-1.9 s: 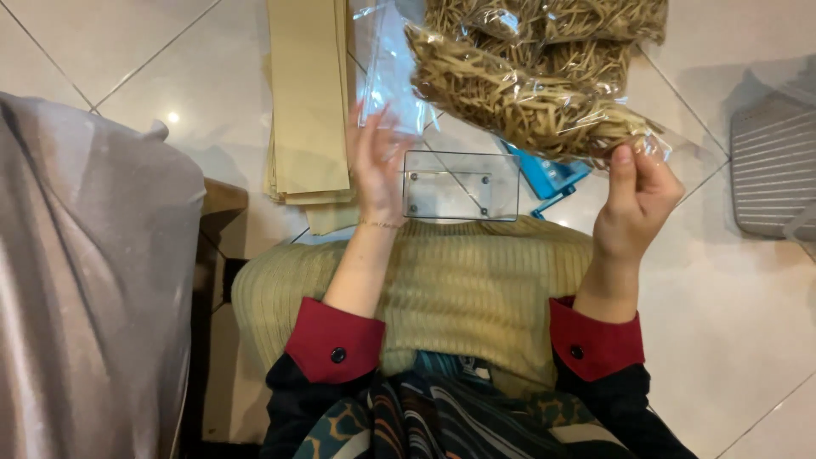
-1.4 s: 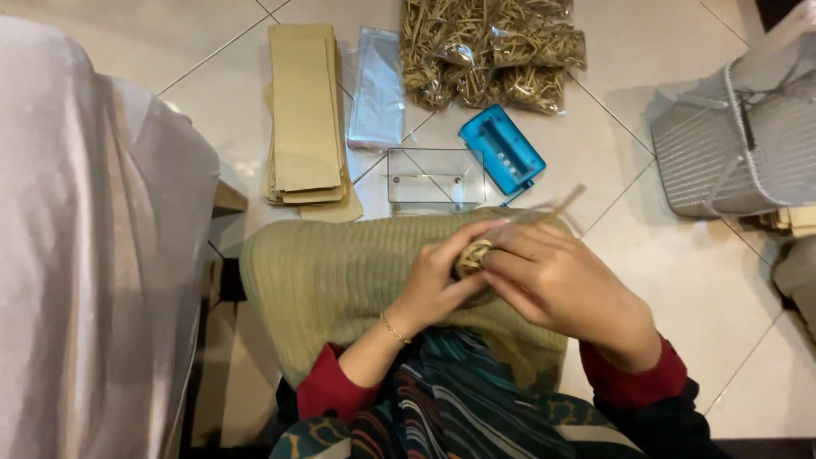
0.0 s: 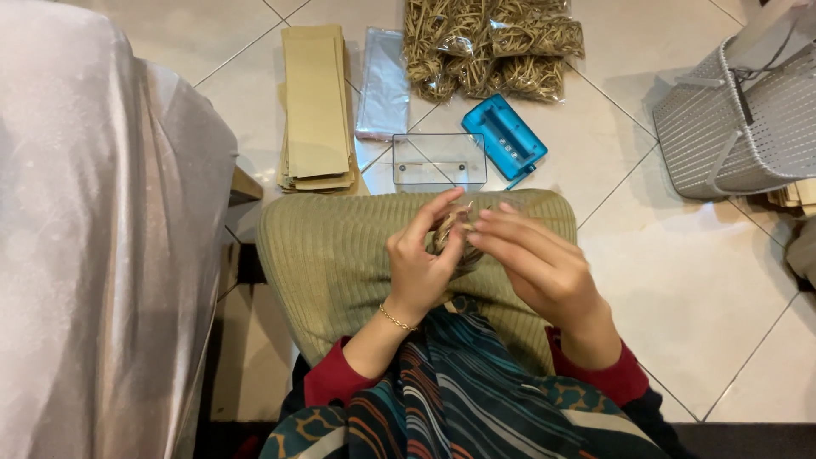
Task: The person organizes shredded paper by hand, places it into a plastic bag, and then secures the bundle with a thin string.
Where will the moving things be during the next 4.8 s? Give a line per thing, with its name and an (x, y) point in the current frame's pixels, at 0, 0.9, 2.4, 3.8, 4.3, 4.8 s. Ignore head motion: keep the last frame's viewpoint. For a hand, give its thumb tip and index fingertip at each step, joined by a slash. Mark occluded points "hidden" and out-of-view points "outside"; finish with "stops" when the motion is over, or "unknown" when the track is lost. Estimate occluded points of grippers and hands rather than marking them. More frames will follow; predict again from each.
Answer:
clear plastic bag of shredded paper: (456, 240) (469, 236) (466, 242) (468, 242) (465, 243) (358, 297)
left hand: (462, 223)/(462, 190) (467, 225)/(473, 195) (469, 228)/(478, 191) (480, 252)/(488, 205) (468, 220)/(467, 214) (299, 298)/(303, 284)
right hand: (482, 235)/(466, 243) (494, 213)/(486, 189) (486, 232)/(481, 226) (488, 242)/(482, 236) (479, 219)/(472, 219) (459, 162)/(489, 145)

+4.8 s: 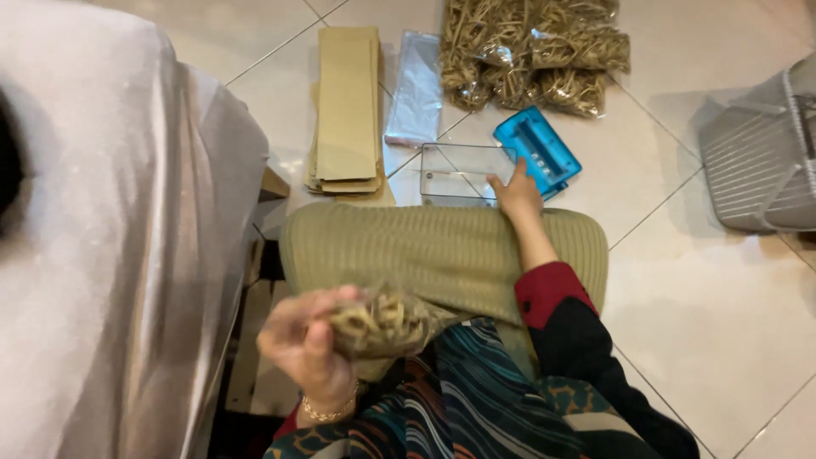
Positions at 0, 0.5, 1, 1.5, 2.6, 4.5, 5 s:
clear plastic bag of shredded paper: (383, 324) (413, 296) (404, 301) (420, 317) (483, 298) (395, 242) (266, 104)
clear plastic shredder bin: (467, 175) (592, 207) (510, 290) (512, 317) (697, 260) (679, 165) (481, 169)
left hand: (324, 322)/(329, 306) (370, 271)/(375, 262) (363, 276)/(366, 260) (398, 280)/(399, 259) (499, 271)/(496, 236) (377, 201)/(373, 178) (235, 105)/(213, 81)
right hand: (489, 174)/(522, 157) (683, 211)/(684, 160) (559, 284)/(563, 238) (556, 320)/(545, 262) (679, 390)/(806, 370) (753, 265)/outside (534, 172)/(533, 149)

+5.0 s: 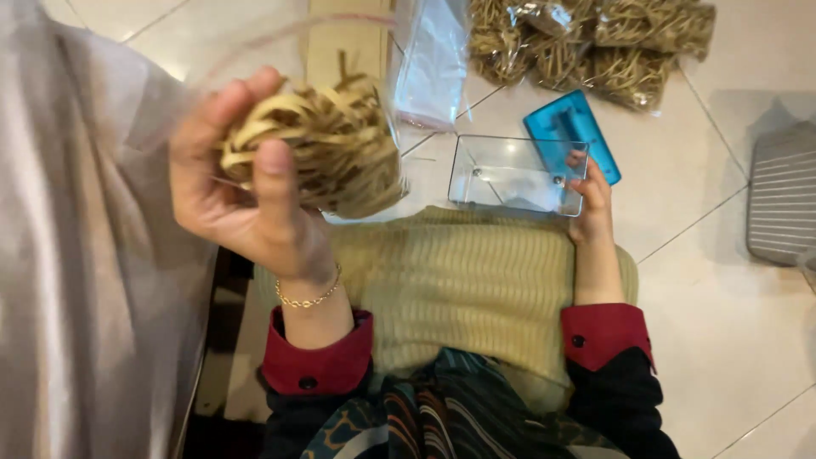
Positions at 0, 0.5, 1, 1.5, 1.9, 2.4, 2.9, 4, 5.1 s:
clear plastic bag of shredded paper: (321, 143) (302, 78) (345, 83) (433, 309) (571, 417) (550, 437) (555, 444) (571, 441) (571, 360)
loose strip of brown paper: hidden hidden hidden (615, 263) (634, 442) hidden hidden hidden hidden
left hand: (270, 145)/(234, 100) (282, 82)/(251, 49) (334, 83)/(311, 54) (432, 323)/(414, 270) (585, 424)/(575, 379) (597, 450)/(593, 407) (586, 434)/(583, 399) (567, 391)/(560, 378) (549, 325)/(548, 317)
right hand: (574, 184)/(573, 154) (578, 153)/(588, 129) (438, 160)/(424, 138) (693, 262)/(700, 283) outside/(658, 456) (589, 434)/(568, 426) outside/(569, 441) (604, 446)/(600, 452) outside

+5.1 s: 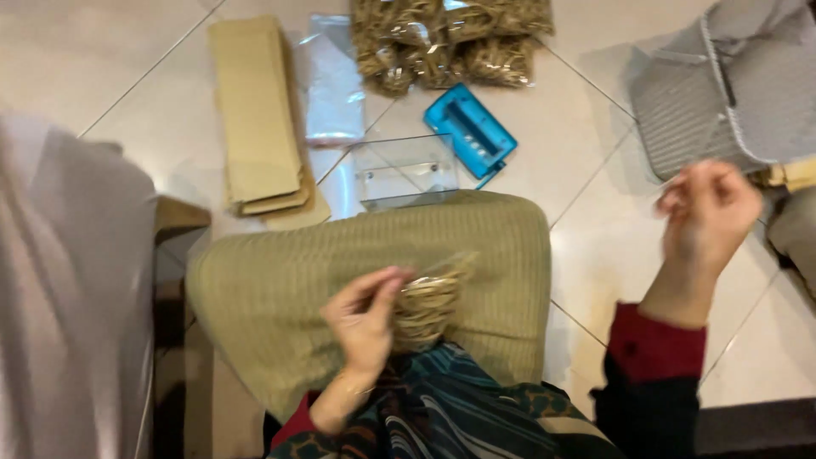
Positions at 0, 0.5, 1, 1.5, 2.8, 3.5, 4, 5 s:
clear plastic bag of shredded paper: (427, 303) (415, 298) (408, 307) (397, 337) (394, 357) (397, 352) (392, 359) (406, 357)
left hand: (399, 278)/(397, 271) (384, 274)/(377, 267) (379, 273)/(375, 265) (370, 298)/(368, 286) (367, 322)/(364, 319) (369, 322)/(366, 315) (374, 324)/(371, 315) (390, 338)/(382, 331)
right hand: (691, 163)/(688, 181) (769, 131)/(770, 124) (721, 177)/(719, 164) (643, 180)/(640, 189) (423, 313)/(463, 286) (426, 328)/(436, 306) (401, 339)/(418, 316) (443, 308)/(436, 302)

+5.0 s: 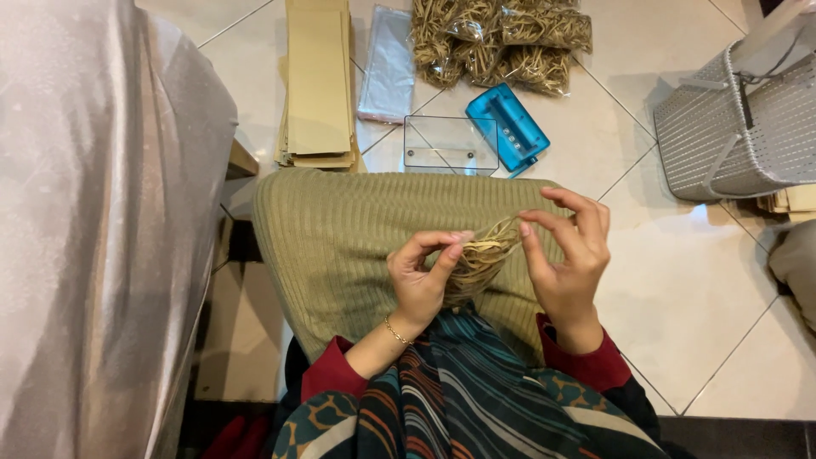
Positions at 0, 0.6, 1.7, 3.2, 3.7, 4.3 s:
left hand: (466, 244)/(458, 238) (469, 244)/(464, 238) (469, 244)/(463, 239) (458, 234)/(456, 232) stops
right hand: (526, 218)/(521, 212) (528, 212)/(526, 214) (528, 216)/(526, 221) (495, 246)/(504, 235) (493, 243)/(494, 241) (499, 242)/(519, 218)

